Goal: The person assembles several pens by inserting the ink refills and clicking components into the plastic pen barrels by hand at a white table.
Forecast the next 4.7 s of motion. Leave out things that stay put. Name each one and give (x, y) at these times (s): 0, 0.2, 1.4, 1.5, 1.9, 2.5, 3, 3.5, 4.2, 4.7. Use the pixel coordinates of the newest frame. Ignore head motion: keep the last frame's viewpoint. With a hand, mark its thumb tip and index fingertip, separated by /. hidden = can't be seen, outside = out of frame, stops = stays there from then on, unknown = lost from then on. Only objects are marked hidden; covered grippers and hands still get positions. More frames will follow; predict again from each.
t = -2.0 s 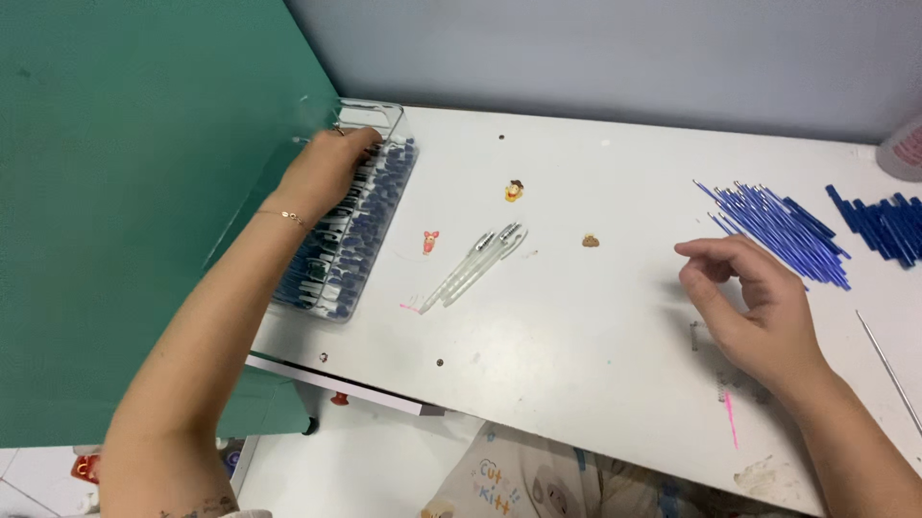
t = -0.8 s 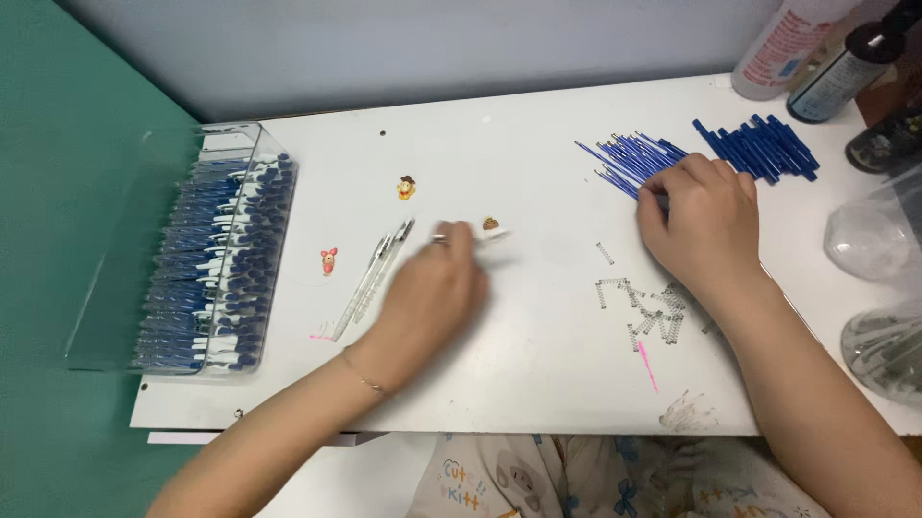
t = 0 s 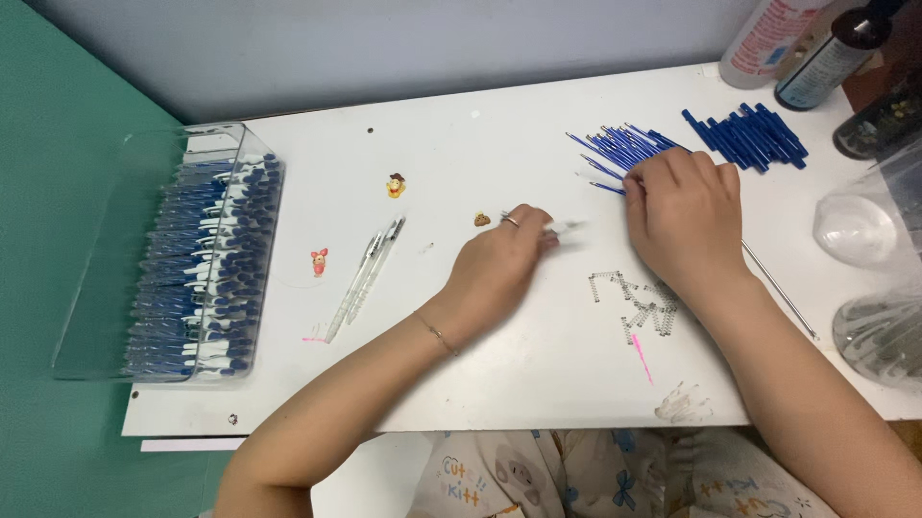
clear pen barrel with white clip: (550, 232) (507, 201) (513, 202) (515, 205) (522, 213) (538, 223) (519, 232) (515, 237) (528, 251) (515, 242)
thin blue ink refill: hidden (569, 207) (595, 185) (594, 185) (588, 193) (588, 199) (535, 247) (545, 243) (557, 258) (541, 235)
small metal spring: hidden (539, 207) (564, 187) (565, 185) hidden hidden hidden hidden hidden hidden
left hand: (549, 241)/(545, 233) (521, 215)/(523, 212) (520, 213)/(516, 194) (522, 215)/(518, 196) (526, 221)/(523, 211) (535, 236)/(557, 224) (517, 241)/(530, 229) (507, 243)/(508, 232) (529, 257)/(530, 250) (530, 247)/(537, 237)
right hand: (634, 183)/(636, 180) (603, 199)/(597, 197) (630, 173)/(623, 187) (631, 172)/(624, 184) (641, 172)/(618, 183) (610, 227)/(630, 188) (749, 163)/(754, 148) (745, 161)/(752, 161) (773, 167)/(777, 152) (720, 138)/(714, 147)

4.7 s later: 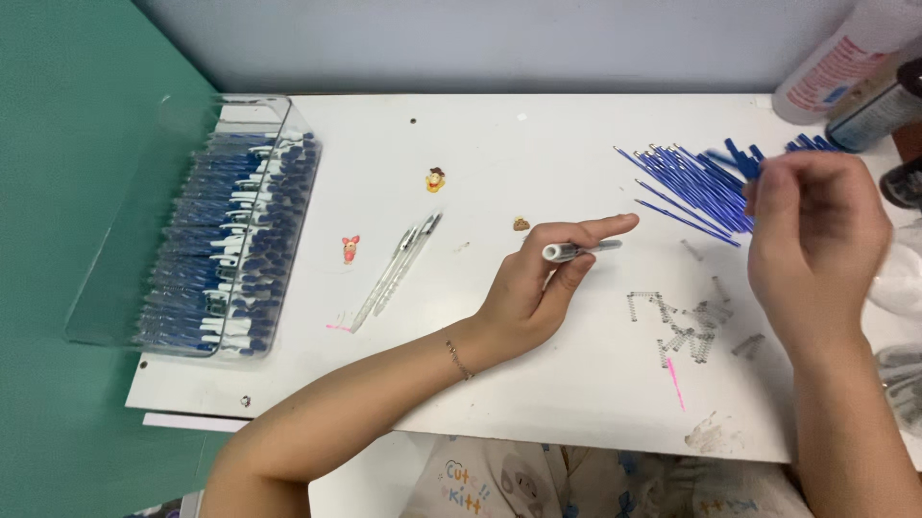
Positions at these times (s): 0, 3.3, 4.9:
thin blue ink refill: (596, 246) hidden (602, 269)
left hand: (583, 257)/(593, 248) (579, 238)/(579, 244) (593, 259)/(600, 257)

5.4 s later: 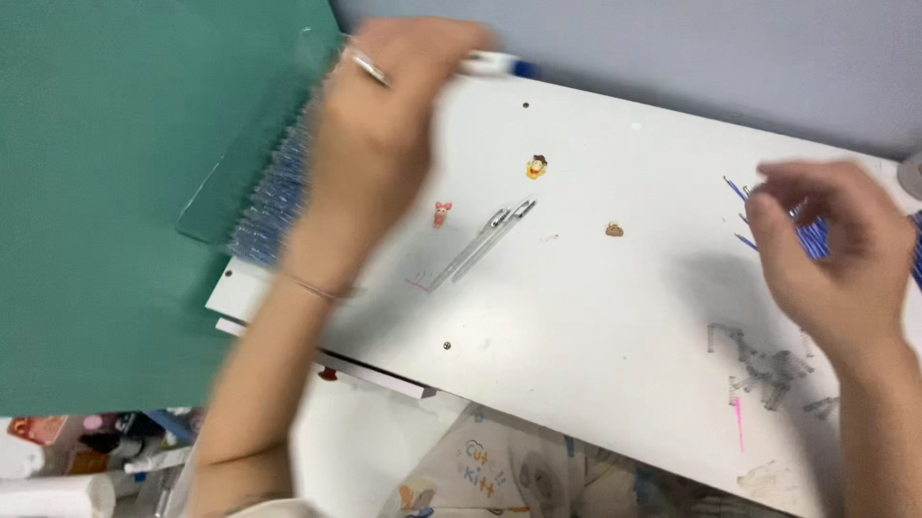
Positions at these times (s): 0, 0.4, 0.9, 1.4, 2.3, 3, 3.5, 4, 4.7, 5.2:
clear pen barrel with white clip: (464, 63) (358, 128) hidden hidden hidden hidden hidden hidden hidden hidden
clear pen barrel with white clip: (494, 240) (494, 240) (494, 240) (541, 229) (655, 224) (671, 251) (671, 229) (683, 262) (675, 230) (697, 253)
thin blue ink refill: hidden hidden hidden hidden (714, 254) (700, 262) (786, 232) (830, 256) hidden hidden
dark blue click plunger: (520, 68) (383, 132) hidden hidden hidden hidden hidden hidden hidden (833, 223)
small metal spring: hidden hidden hidden hidden (675, 243) (723, 235) (763, 227) hidden hidden hidden
left hand: (426, 93)/(478, 48) (302, 150)/(359, 130) (327, 148)/(364, 102) (515, 255)/(510, 230) (665, 246)/(667, 242) (669, 259)/(677, 255) (662, 241)/(667, 227) (683, 274)/(689, 259) (677, 248)/(675, 253) (690, 267)/(704, 262)
right hand: (762, 195)/(764, 181) (797, 236)/(788, 223) (748, 260)/(755, 239) (766, 254)/(761, 241) (735, 255)/(719, 249) (717, 261)/(708, 261) (846, 231)/(795, 228) (784, 271)/(738, 256) (868, 261)/(873, 263) (860, 232)/(861, 223)

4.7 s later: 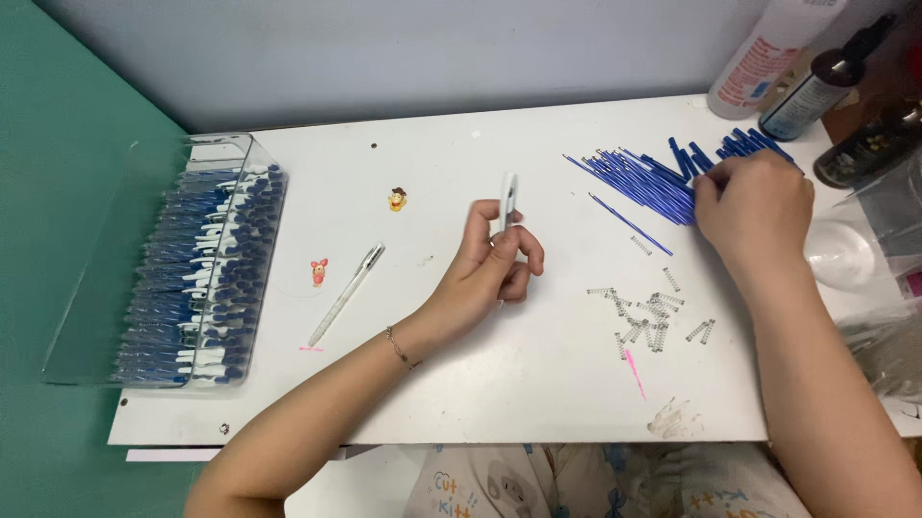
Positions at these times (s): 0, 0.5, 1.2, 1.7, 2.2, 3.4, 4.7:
clear pen barrel with white clip: (506, 216) (532, 229) (541, 244) (550, 250) (552, 254) (538, 257) (196, 200)
dark blue click plunger: hidden (630, 167) (584, 228) (558, 225) (550, 235) hidden (218, 192)
left hand: (514, 231)/(519, 235) (532, 244)/(544, 235) (547, 258)/(552, 251) (548, 267)/(563, 254) (551, 271)/(568, 232) (556, 274)/(565, 238) (141, 257)/(199, 211)
right hand: (703, 180)/(710, 180) (653, 167)/(648, 160) (615, 222)/(599, 208) (580, 221)/(549, 192) (570, 228)/(538, 224) (538, 248)/(511, 233) (603, 215)/(598, 192)

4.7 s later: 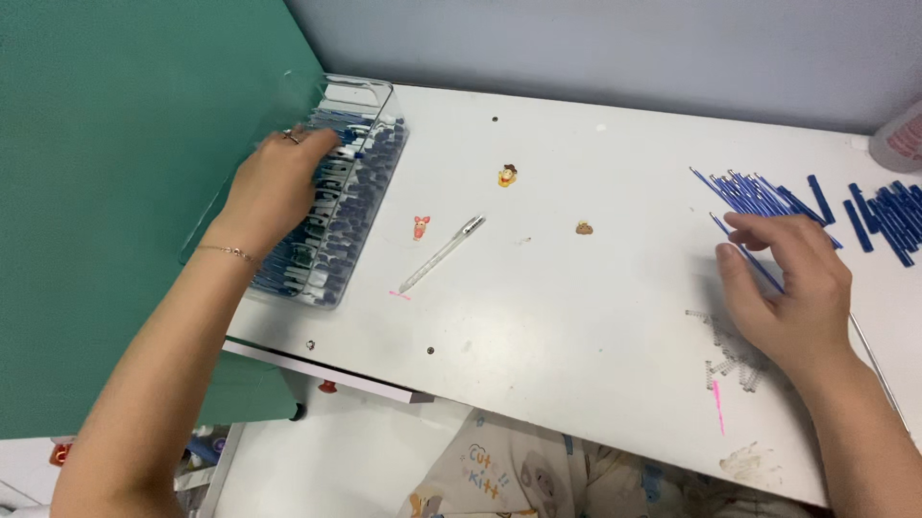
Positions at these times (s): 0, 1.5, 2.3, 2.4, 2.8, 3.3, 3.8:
clear pen barrel with white clip: (442, 253) (640, 295) (649, 233) (650, 234) (649, 234) (652, 236) (666, 229)
thin blue ink refill: hidden hidden (709, 234) (708, 234) (709, 236) (702, 237) (732, 228)
left hand: (275, 182)/(330, 152) (680, 317)/(681, 295) (633, 234)/(643, 226) (634, 236)/(642, 231) (637, 236)/(642, 231) (638, 240)/(646, 233) (668, 252)/(657, 218)
right hand: (731, 244)/(732, 219) (743, 247)/(755, 233) (746, 236)/(741, 236) (744, 235)/(740, 237) (749, 235)/(745, 238) (738, 237)/(737, 238) (759, 229)/(754, 232)

